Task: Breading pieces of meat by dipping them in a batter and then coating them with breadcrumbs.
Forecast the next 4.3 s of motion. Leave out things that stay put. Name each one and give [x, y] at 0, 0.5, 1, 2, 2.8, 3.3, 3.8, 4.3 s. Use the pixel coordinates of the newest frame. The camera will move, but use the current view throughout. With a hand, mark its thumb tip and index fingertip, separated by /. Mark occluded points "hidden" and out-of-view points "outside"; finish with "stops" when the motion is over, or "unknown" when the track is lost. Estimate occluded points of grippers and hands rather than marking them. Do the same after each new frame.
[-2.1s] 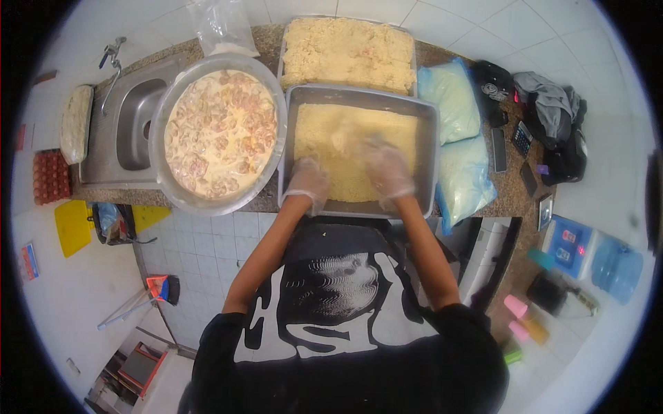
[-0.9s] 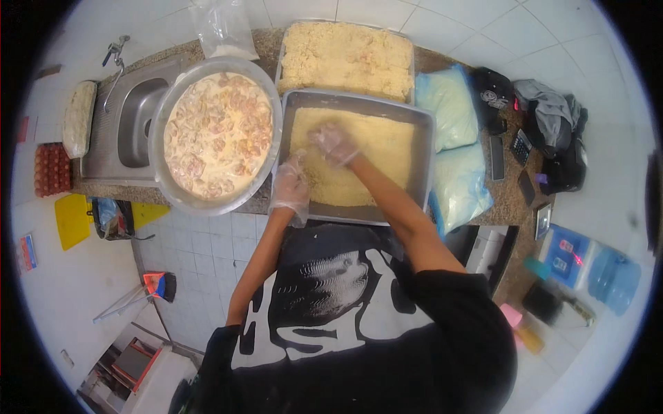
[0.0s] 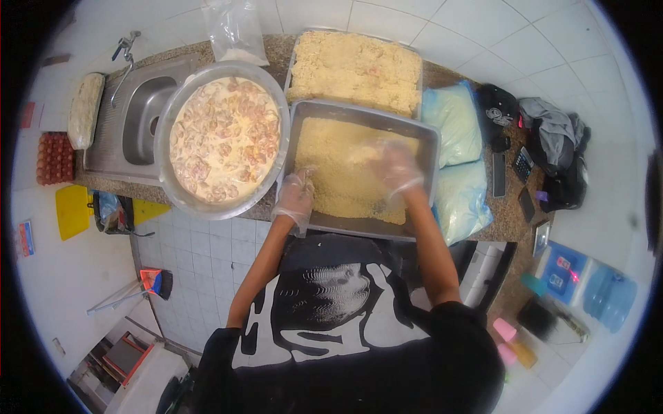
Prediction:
breaded meat piece: [365, 155] [372, 78] [361, 86] hidden hidden hidden hidden hidden
left hand: [306, 181]/[312, 170] [312, 185]/[314, 174] [314, 185]/[313, 173] [327, 165]/[323, 153] [340, 197]/[326, 190] [380, 157]/[375, 140] [347, 179]/[342, 163] [304, 227]/[308, 227]
right hand: [369, 163]/[368, 144] [375, 83]/[377, 70] [360, 86]/[363, 86] [366, 178]/[372, 174] [370, 191]/[378, 197] [371, 168]/[366, 169] [381, 191]/[383, 180] [395, 249]/[383, 237]

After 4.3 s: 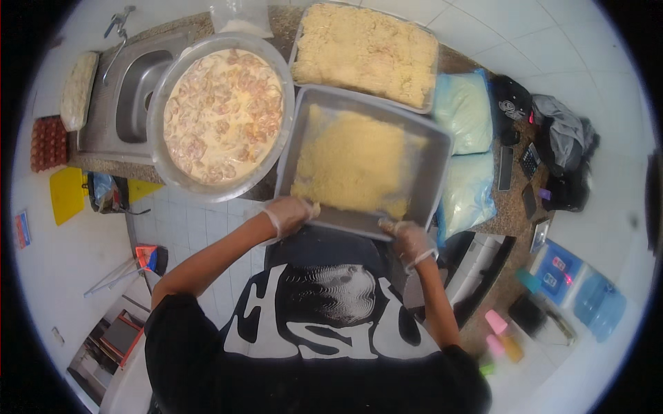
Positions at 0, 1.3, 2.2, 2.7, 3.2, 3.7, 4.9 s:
battered meat fillet: hidden hidden [181, 154] [268, 149] [348, 142] hidden [345, 148]
battered meat piece: hidden hidden hidden [323, 139] [376, 148] hidden [372, 149]
left hand: [304, 209]/[309, 209] [200, 150]/[198, 146] [185, 152]/[175, 146] [271, 165]/[257, 148] [352, 124]/[352, 116] [306, 184]/[301, 170] [289, 157]/[273, 150]
right hand: [396, 236]/[385, 222] [244, 142]/[249, 140] [233, 119]/[243, 107] [324, 153]/[324, 133] [382, 142]/[390, 141] [250, 116]/[257, 111] [398, 167]/[408, 161]

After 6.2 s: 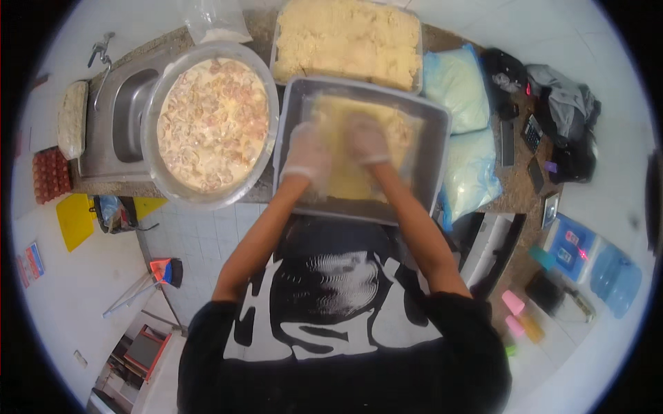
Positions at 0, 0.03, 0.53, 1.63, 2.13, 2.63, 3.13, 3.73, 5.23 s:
left hand: [325, 141]/[319, 125] [326, 140]/[321, 123] [341, 210]/[338, 201] [330, 194]/[326, 194] [300, 187]/[298, 182] [318, 178]/[312, 168] [320, 182]/[313, 170] [327, 193]/[326, 187] [325, 173]/[324, 160]
right hand: [356, 132]/[360, 132] [352, 136]/[357, 135] [394, 178]/[399, 173] [368, 182]/[371, 181] [314, 164]/[322, 154] [341, 151]/[350, 147] [351, 134]/[361, 127] [349, 177]/[351, 177] [363, 161]/[370, 164]

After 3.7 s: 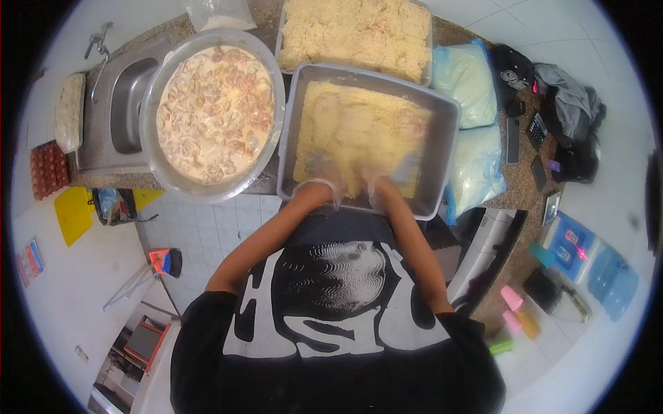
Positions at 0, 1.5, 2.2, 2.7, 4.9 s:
battered meat piece: hidden [353, 124] [344, 104] [334, 102] [350, 108]
left hand: [331, 185]/[330, 179] [329, 165]/[328, 152] [319, 153]/[319, 142] [316, 151]/[319, 134] [315, 148]/[315, 126]
right hand: [354, 169]/[356, 168] [369, 153]/[376, 156] [336, 100]/[347, 97] [327, 110]/[328, 88] [339, 108]/[335, 91]

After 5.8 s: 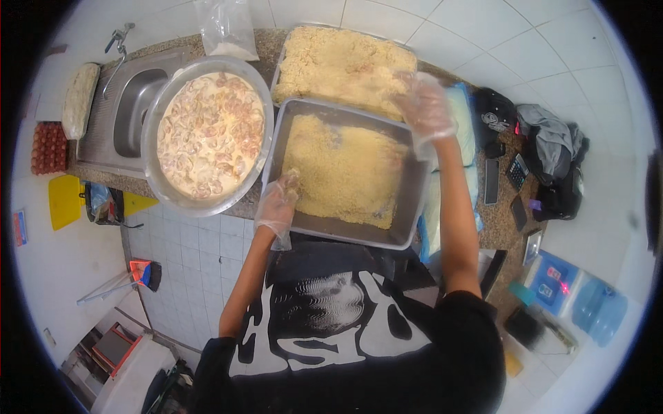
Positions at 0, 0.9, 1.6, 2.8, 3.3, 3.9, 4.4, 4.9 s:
left hand: [289, 195]/[292, 175] [302, 201]/[298, 191] [310, 212]/[309, 206] [311, 217]/[306, 213] [294, 208]/[295, 190] [286, 206]/[292, 188] [293, 183]/[295, 163] [308, 201]/[306, 196]
right hand: [392, 103]/[398, 86] [345, 130]/[349, 124] [316, 173]/[323, 175] [337, 196]/[338, 186] [316, 147]/[317, 142] [320, 152]/[326, 141] [334, 183]/[343, 176] [338, 206]/[340, 201]

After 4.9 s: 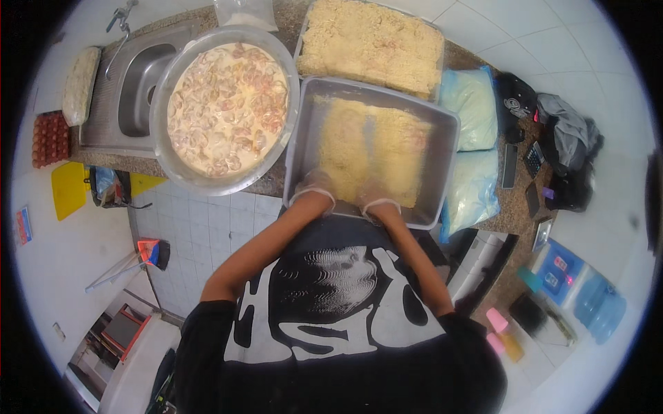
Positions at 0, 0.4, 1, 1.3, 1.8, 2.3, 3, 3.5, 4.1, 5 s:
battered meat fillet: [350, 130] hidden hidden hidden [367, 127] [371, 128] [425, 77] [413, 75] [410, 72] hidden
left hand: [328, 176]/[326, 170] [313, 162]/[314, 144] [307, 162]/[307, 138] [301, 165]/[309, 148] [307, 169]/[312, 158] [310, 171]/[316, 158] [311, 186]/[312, 169] [332, 160]/[333, 146] [335, 115]/[338, 101] [348, 160]/[349, 146]
right hand: [359, 182]/[360, 176] [353, 112]/[359, 112] [317, 145]/[310, 134] [320, 121]/[323, 119] [351, 125]/[365, 112] [382, 135]/[385, 117] [425, 69]/[429, 65] [420, 71]/[421, 73] [419, 72]/[418, 73] [399, 160]/[398, 163]

